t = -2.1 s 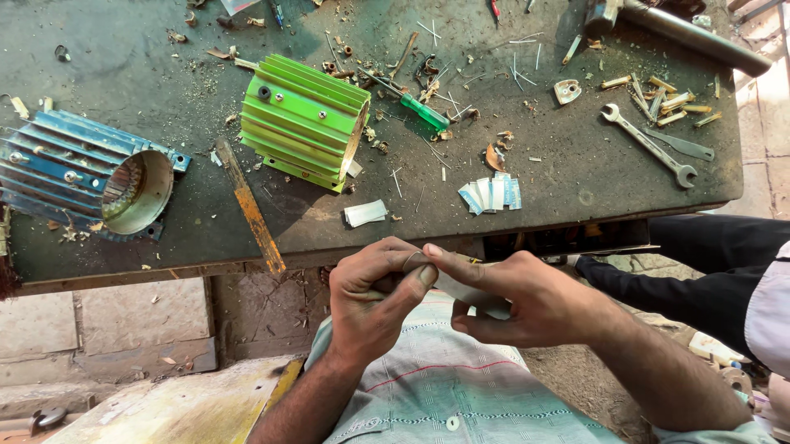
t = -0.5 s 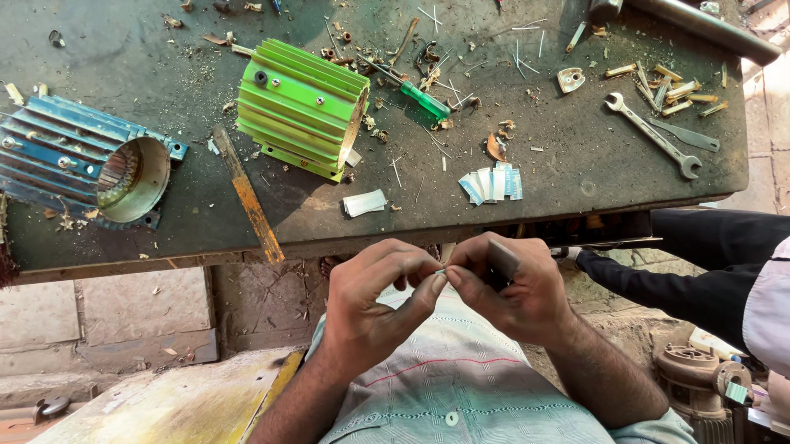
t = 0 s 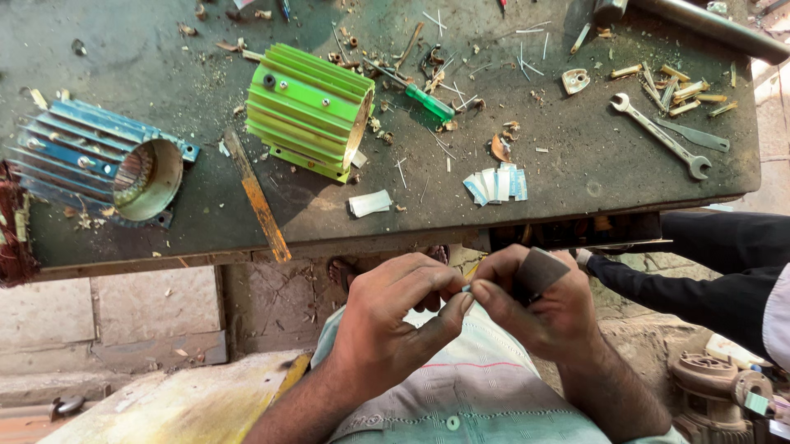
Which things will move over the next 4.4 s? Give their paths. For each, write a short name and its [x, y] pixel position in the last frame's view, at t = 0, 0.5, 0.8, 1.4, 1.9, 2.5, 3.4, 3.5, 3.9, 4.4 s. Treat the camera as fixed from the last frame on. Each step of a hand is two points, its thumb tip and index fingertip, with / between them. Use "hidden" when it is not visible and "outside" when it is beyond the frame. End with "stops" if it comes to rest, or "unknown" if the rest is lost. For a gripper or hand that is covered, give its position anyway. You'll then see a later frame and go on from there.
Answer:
flat metal blade strip: [536, 276] [517, 271] [483, 245] [445, 275] [453, 272] [496, 253] [464, 263] [469, 262] [487, 257] [475, 239]
blue-printed insulation paper piece: [467, 289] [460, 298] [449, 287] [447, 313] [452, 318] [439, 295] [409, 268] [408, 271] [429, 258] [417, 243]
left hand: [466, 304]/[457, 290] [454, 296]/[452, 290] [441, 284]/[441, 276] [444, 305]/[438, 298] [443, 305]/[441, 302] [433, 284]/[435, 271] [419, 272]/[408, 226] [417, 274]/[407, 227] [443, 288]/[433, 273] [432, 263]/[429, 273]
right hand: [477, 287]/[483, 285] [478, 288]/[477, 279] [481, 264]/[472, 255] [459, 289]/[453, 290] [470, 292]/[456, 304] [467, 277]/[462, 270] [437, 282]/[439, 276] [436, 284]/[447, 280] [452, 272]/[453, 272] [459, 258]/[442, 237]

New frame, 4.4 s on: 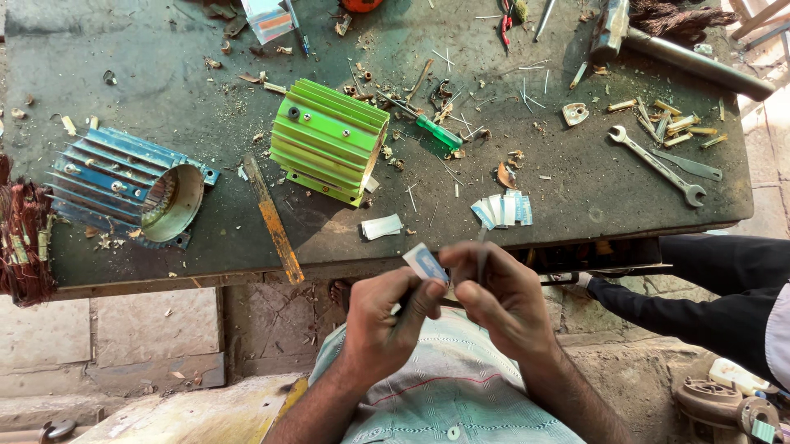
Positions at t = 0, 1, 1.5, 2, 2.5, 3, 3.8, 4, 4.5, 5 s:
flat metal blade strip: [481, 261] [477, 322] [430, 276] [434, 259] [466, 266] [470, 261] [453, 303] [475, 291] [519, 266] [553, 247]
blue-printed insulation paper piece: [426, 265] [446, 277] [434, 262] [414, 256] [424, 271] [430, 271] [427, 292] [424, 291] [442, 280] [525, 251]
left hand: [440, 285]/[437, 295] [448, 321]/[436, 328] [433, 285]/[426, 284] [414, 270]/[404, 285] [417, 281]/[411, 289] [438, 291]/[428, 297] [441, 316]/[430, 329] [438, 317]/[429, 328] [441, 305]/[435, 314] [468, 318]/[460, 310]
right hand: [466, 280]/[449, 260] [465, 285]/[442, 254] [453, 281]/[447, 240] [451, 270]/[442, 232] [442, 296]/[441, 287] [455, 282]/[440, 275] [447, 313]/[422, 279] [445, 310]/[408, 289] [458, 300]/[461, 250] [533, 259]/[540, 231]

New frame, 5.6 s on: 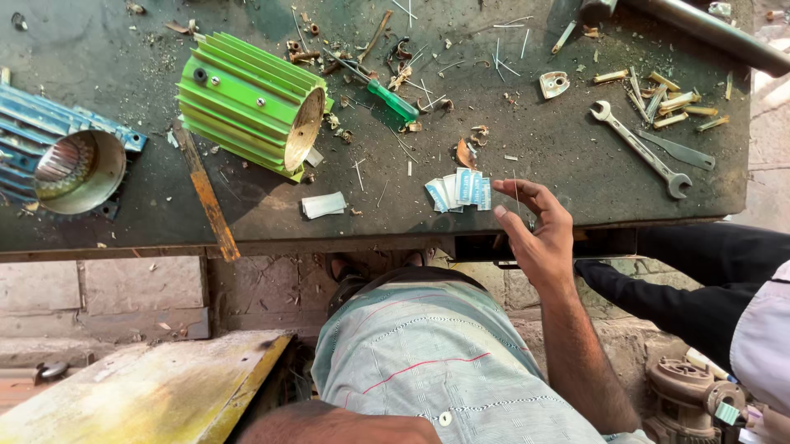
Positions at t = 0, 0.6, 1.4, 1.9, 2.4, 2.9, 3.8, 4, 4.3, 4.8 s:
flat metal blade strip: [517, 205] [365, 214] [332, 213] [324, 183] [417, 114] [434, 144] [470, 210] [459, 215] [426, 213] [427, 249]
white insulation paper piece: [323, 205] [323, 205] [323, 205] [323, 205] [323, 205] [323, 205] [321, 210] [320, 193] [333, 196] [358, 227]
left hand: outside outside outside [249, 280]/[252, 266] [246, 270]/[248, 262] [276, 257]/[274, 244] [327, 220]/[314, 200] [323, 205]/[319, 184] [329, 207]/[344, 198] [358, 244]/[364, 230]
right hand: [499, 208]/[507, 183] [364, 227]/[367, 209] [345, 222]/[334, 205] [322, 195]/[319, 167] [418, 127]/[422, 118] outside [446, 219]/[451, 202] [436, 224]/[440, 209] [428, 237]/[433, 205] [435, 258]/[431, 224]

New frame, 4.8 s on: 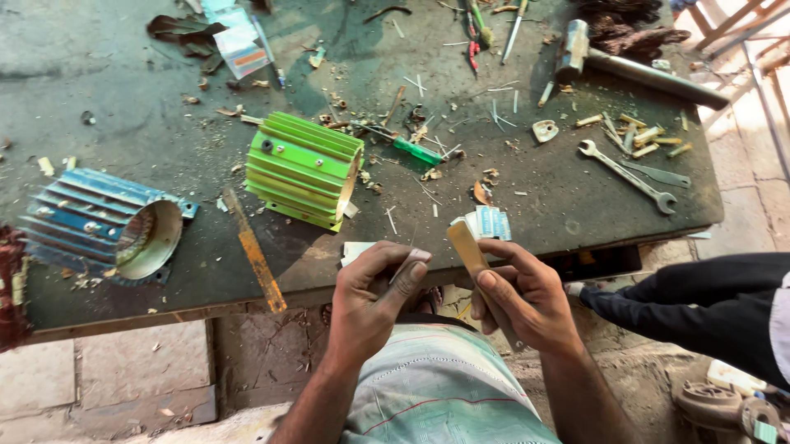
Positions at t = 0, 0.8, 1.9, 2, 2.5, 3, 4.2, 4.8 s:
flat metal blade strip: [476, 269] [473, 268] [455, 284] [455, 285] [457, 288] [451, 292] [454, 295] [458, 303]
white insulation paper piece: [418, 255] [427, 263] [438, 262] [438, 263] [445, 267] [436, 269] hidden hidden
left hand: [423, 269]/[425, 258] [426, 271]/[430, 263] [434, 288]/[435, 278] [433, 288]/[435, 278] [432, 289]/[436, 282] [427, 286]/[431, 280] [430, 291]/[432, 283] [430, 295]/[434, 290]
right hand: [487, 275]/[474, 248] [479, 280]/[469, 249] [460, 304]/[444, 257] [460, 307]/[444, 258] [464, 312]/[445, 261] [467, 317]/[430, 256] [471, 321]/[433, 259] [476, 334]/[431, 263]

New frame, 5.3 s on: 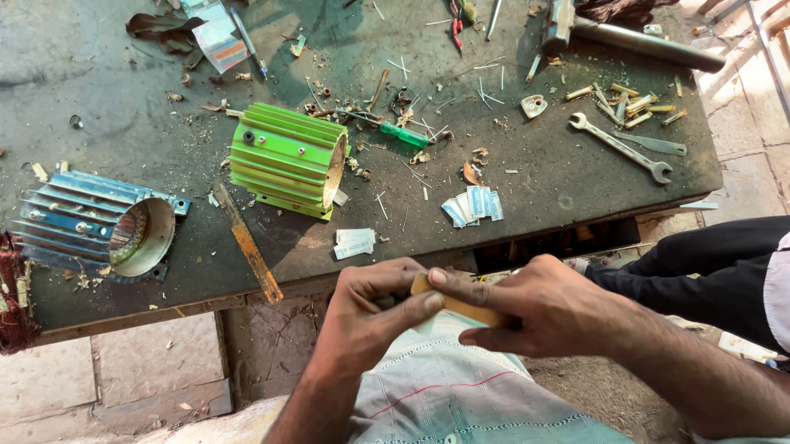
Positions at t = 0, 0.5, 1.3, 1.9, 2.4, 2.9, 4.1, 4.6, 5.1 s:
flat metal blade strip: [463, 306] [535, 224] [510, 234] [513, 257] [504, 252] [514, 252] [438, 274] [524, 260] [475, 244]
white insulation paper piece: hidden [452, 275] [450, 276] [450, 289] [448, 292] [448, 295] [443, 311] [419, 305] [431, 292]
left hand: [434, 301]/[439, 296] [446, 272]/[450, 257] [445, 282]/[443, 269] [445, 288]/[440, 281] [442, 286]/[439, 280] [441, 286]/[440, 283] [437, 300]/[431, 297] [411, 291]/[412, 285] [422, 282]/[421, 274]
right hand: [470, 348]/[433, 274] [516, 244]/[488, 237] [462, 276]/[457, 271] [457, 285]/[462, 279] [456, 285]/[456, 279] [457, 283]/[461, 283] [450, 289]/[442, 288] [526, 279]/[500, 296] [468, 276]/[463, 273]

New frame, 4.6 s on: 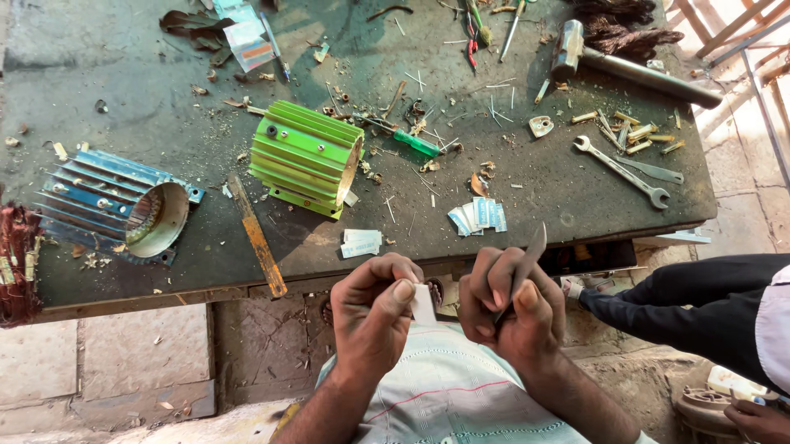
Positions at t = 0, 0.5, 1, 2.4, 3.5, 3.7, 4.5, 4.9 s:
flat metal blade strip: [527, 265] [480, 248] [477, 289] [445, 265] [462, 258] [481, 261] [460, 243] [466, 246]
white insulation paper piece: [422, 305] [434, 292] [429, 306] [433, 265] [438, 279] [442, 280] [395, 239] [409, 242]
left hand: [414, 290]/[416, 285] [426, 282]/[426, 274] [431, 295]/[424, 262] [442, 290]/[439, 295] [442, 308]/[423, 315] [436, 289]/[427, 282] [402, 247]/[417, 239] [413, 254]/[414, 245]
right hand: [529, 283]/[502, 300] [472, 279]/[466, 277] [439, 309]/[443, 304] [449, 291]/[441, 244] [450, 294]/[450, 236] [451, 291]/[463, 228] [463, 262]/[461, 216] [470, 266]/[465, 223]

